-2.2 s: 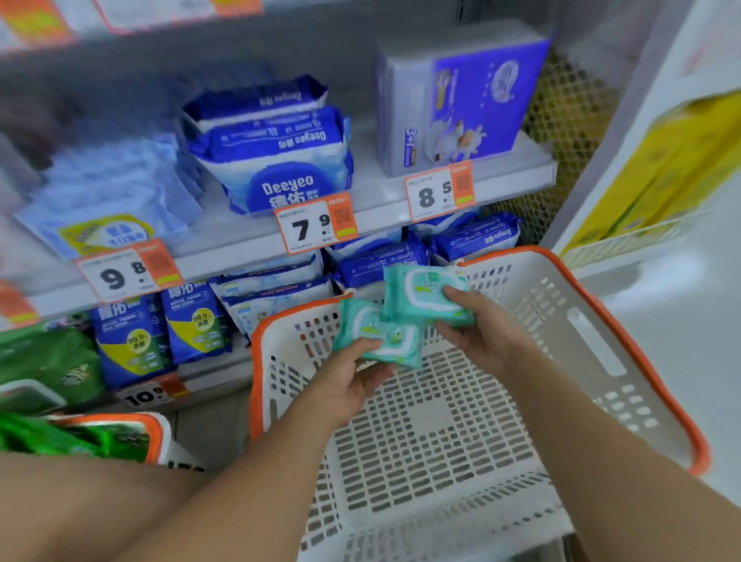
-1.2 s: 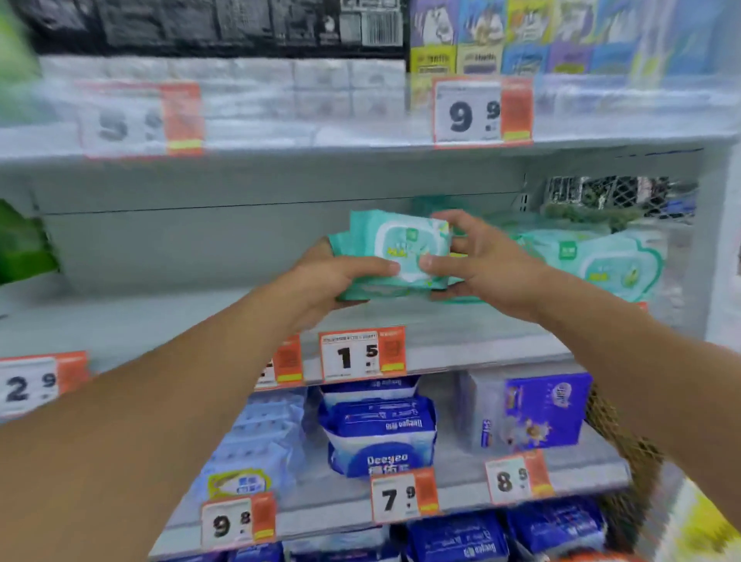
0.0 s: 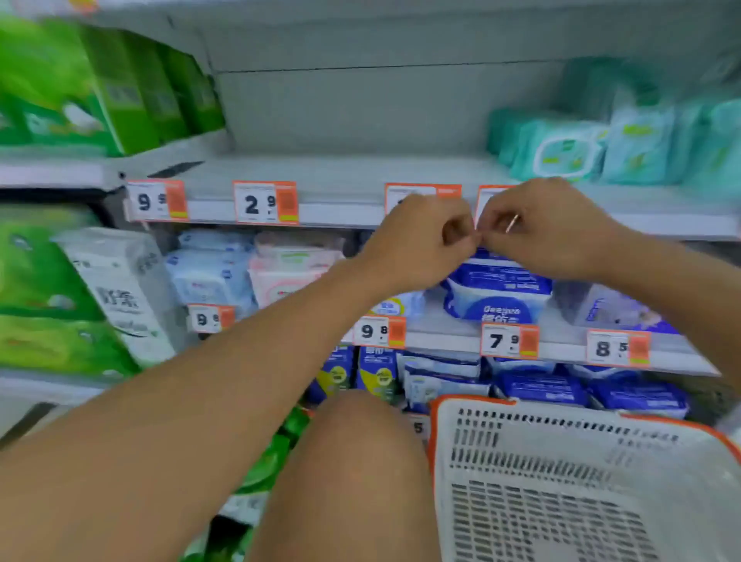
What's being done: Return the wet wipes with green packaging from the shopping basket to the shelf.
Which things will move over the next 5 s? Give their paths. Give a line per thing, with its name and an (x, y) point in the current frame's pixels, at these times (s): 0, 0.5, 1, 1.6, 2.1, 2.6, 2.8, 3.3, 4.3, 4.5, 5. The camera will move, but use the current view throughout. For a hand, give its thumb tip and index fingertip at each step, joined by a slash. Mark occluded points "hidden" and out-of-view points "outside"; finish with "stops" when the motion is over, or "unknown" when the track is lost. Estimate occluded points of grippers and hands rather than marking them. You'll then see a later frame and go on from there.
white basket with orange rim and green packs: (272, 475) (272, 475) (212, 517) (217, 519) (361, 538) (366, 558) stops
large lime green wet wipes pack: hidden (114, 460) (114, 460) (114, 460) (114, 460) (309, 482) (317, 472) (375, 177) (448, 121) (446, 121) (444, 131)
left hand: (466, 239)/(459, 246) (206, 379)/(199, 377) outside outside outside (283, 417)/(256, 436) (303, 429)/(282, 436) (352, 160)/(315, 136) (415, 192)/(395, 165) (416, 190)/(394, 165) (397, 378)/(379, 379)

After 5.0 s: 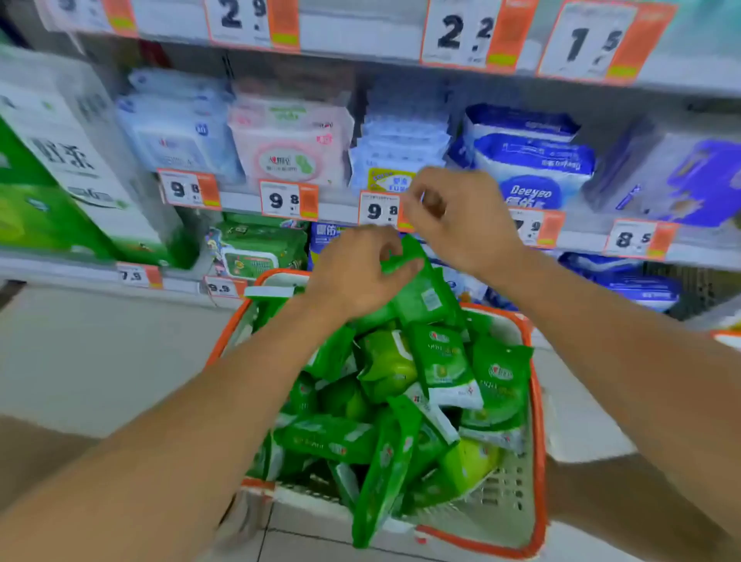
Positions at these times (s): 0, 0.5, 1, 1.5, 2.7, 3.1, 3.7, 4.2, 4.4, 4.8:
bunch of small green wet wipes packs: (399, 284) (399, 284) (402, 314) (376, 299) (341, 315) (364, 307) (335, 256) (381, 237) (387, 205) (355, 156)
left hand: (418, 258)/(395, 260) (392, 382)/(369, 347) (407, 268)/(402, 262) (334, 269)/(340, 260) (343, 256)/(356, 248) (387, 341)/(368, 276) (351, 285)/(336, 264) (360, 202)/(367, 201) (394, 168)/(397, 178) (388, 192)/(323, 71)
right hand: (403, 195)/(414, 205) (396, 391)/(429, 326) (430, 252)/(434, 293) (497, 393)/(483, 374) (364, 274)/(360, 282) (394, 247)/(385, 250) (396, 467)/(377, 422) (396, 179)/(392, 175) (385, 124)/(389, 127) (338, 140)/(311, 126)

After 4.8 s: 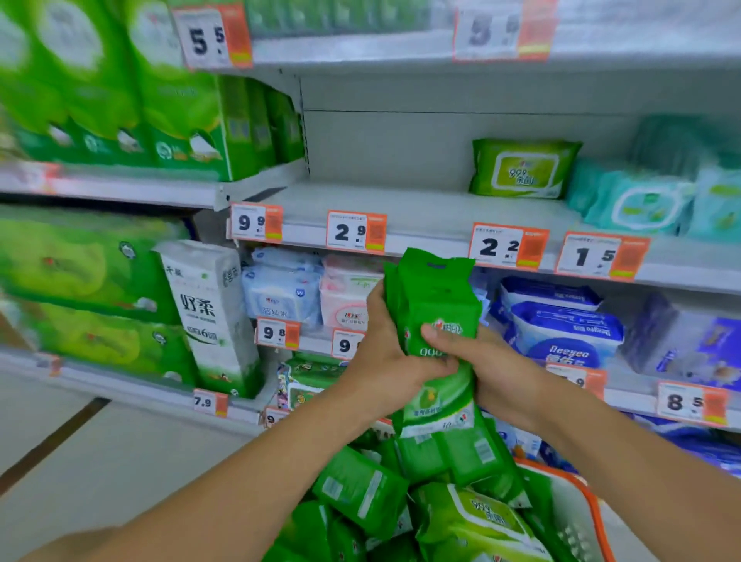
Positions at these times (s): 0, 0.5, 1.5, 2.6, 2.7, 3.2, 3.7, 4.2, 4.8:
large lime green wet wipes pack: (477, 527) (477, 527) (477, 527) (477, 527) (477, 527) (477, 527) (498, 547) (494, 531) (509, 324)
bunch of small green wet wipes packs: (433, 338) (406, 259) (313, 148) stops
left hand: (457, 366)/(411, 283) (329, 257)/(380, 252) (308, 198)/(306, 211) (303, 186)/(290, 210) (305, 188)/(306, 193) outside/(393, 507) (452, 494)/(423, 509) (479, 494)/(420, 494) (481, 333)/(454, 307)
right hand: (424, 330)/(402, 316) (382, 259)/(379, 246) (302, 160)/(320, 160) (314, 159)/(340, 156) (327, 170)/(345, 158) outside/(471, 532) (493, 559)/(515, 514) (510, 557)/(508, 540) (547, 322)/(543, 281)

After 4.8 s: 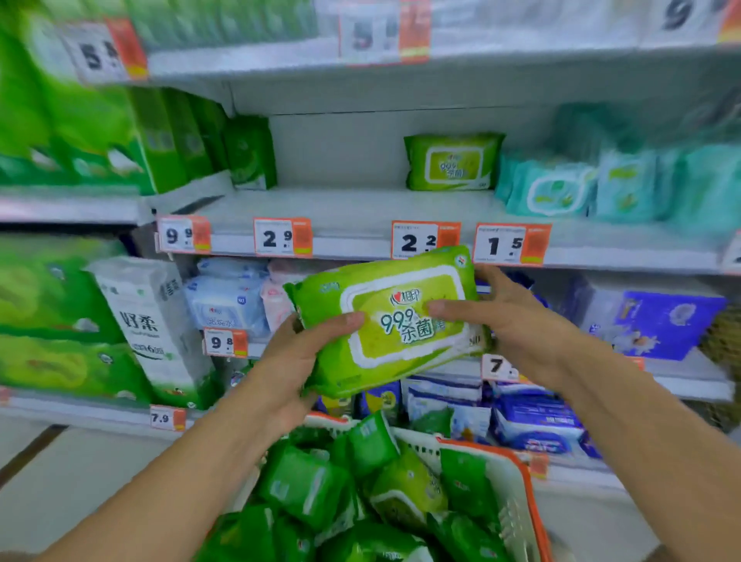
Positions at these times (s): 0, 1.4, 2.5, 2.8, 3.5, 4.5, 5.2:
white basket with orange rim and green packs: (382, 504) (382, 504) (387, 557) (375, 559) outside outside outside
large lime green wet wipes pack: (389, 320) (456, 174) stops
pair of small green wet wipes packs: hidden hidden hidden hidden (415, 487) (407, 455) (336, 488)
small green wet wipes pack: (465, 481) (465, 481) (465, 481) (465, 481) (465, 481) (465, 481) outside
left hand: (371, 330)/(358, 305) (445, 171)/(423, 182) (392, 434)/(393, 412) (411, 455)/(405, 440) (403, 499)/(370, 495) (372, 421)/(354, 440) (353, 517)/(339, 465)
right hand: (424, 315)/(442, 273) (501, 167)/(491, 162) (442, 431)/(460, 434) (454, 458)/(461, 460) (419, 486)/(475, 472) (418, 479)/(427, 464) outside

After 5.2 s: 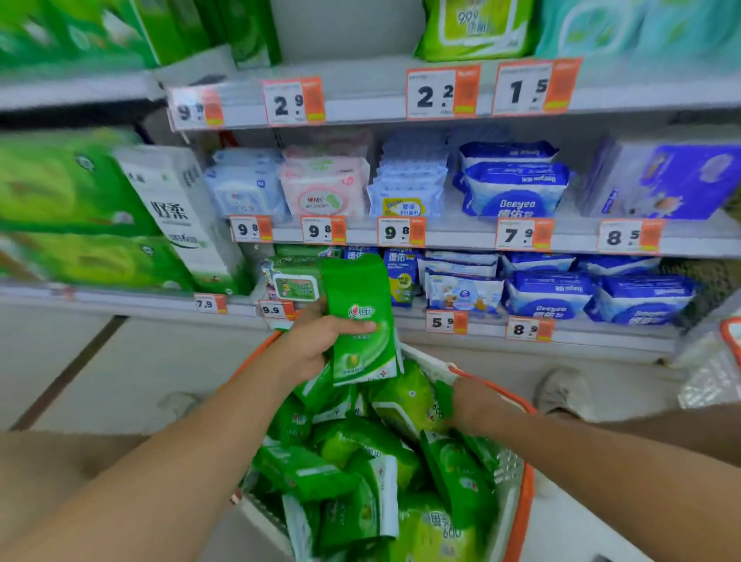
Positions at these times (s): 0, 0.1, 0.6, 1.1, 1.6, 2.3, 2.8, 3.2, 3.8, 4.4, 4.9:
pair of small green wet wipes packs: (361, 320) (357, 319) (320, 248) (314, 177) (333, 192) (325, 143) (296, 122) (290, 109) (280, 58) (239, 28) (238, 24)
small green wet wipes pack: (452, 406) (453, 407) (399, 234) (401, 174) (374, 185) (368, 175) (346, 133) (325, 134) (280, 49) (226, 29) (226, 28)
left hand: (376, 335)/(363, 308) (374, 336)/(359, 305) (334, 241)/(322, 227) (324, 162)/(313, 142) (319, 147)/(353, 162) (352, 145)/(360, 155) (357, 169)/(363, 157) (344, 149)/(357, 153) (236, 79)/(297, 79) (237, 90)/(229, 96) (230, 83)/(237, 91)
right hand: (451, 416)/(460, 408) (461, 400)/(461, 393) (417, 210)/(415, 213) (404, 146)/(395, 157) (359, 124)/(370, 137) (393, 130)/(394, 147) (353, 85)/(363, 99) (355, 82)/(353, 106) (256, 78)/(285, 76) (241, 61)/(246, 58) (229, 52)/(247, 54)

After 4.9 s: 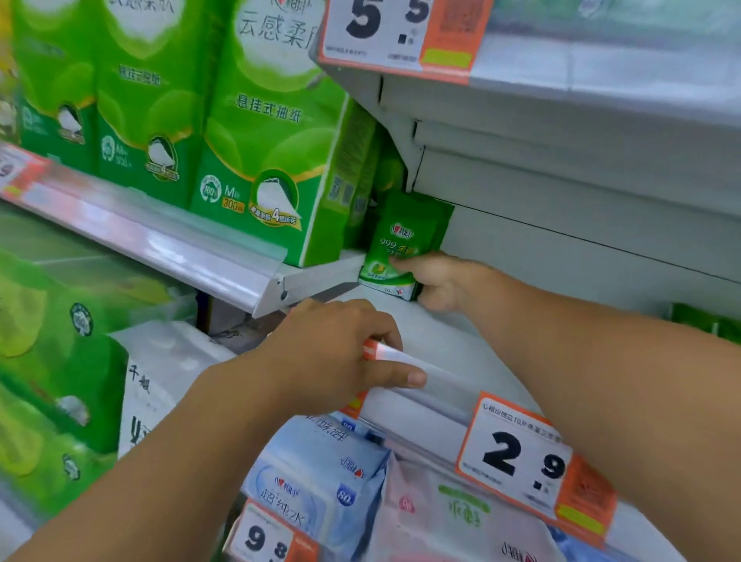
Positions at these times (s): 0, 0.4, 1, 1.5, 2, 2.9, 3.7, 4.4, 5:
pair of small green wet wipes packs: (401, 238) (397, 252) (387, 229) (408, 238) (407, 237) hidden hidden hidden hidden
small green wet wipes pack: (403, 247) (373, 296) (380, 254) (396, 247) (396, 249) hidden hidden hidden hidden
left hand: (427, 370)/(401, 351) (435, 369)/(417, 331) (423, 380)/(373, 294) (414, 385)/(376, 296) (430, 395)/(392, 320) unknown
right hand: (377, 261)/(389, 265) (421, 272)/(453, 270) (369, 257)/(426, 204) (402, 208)/(405, 248) (399, 231)/(423, 247) unknown

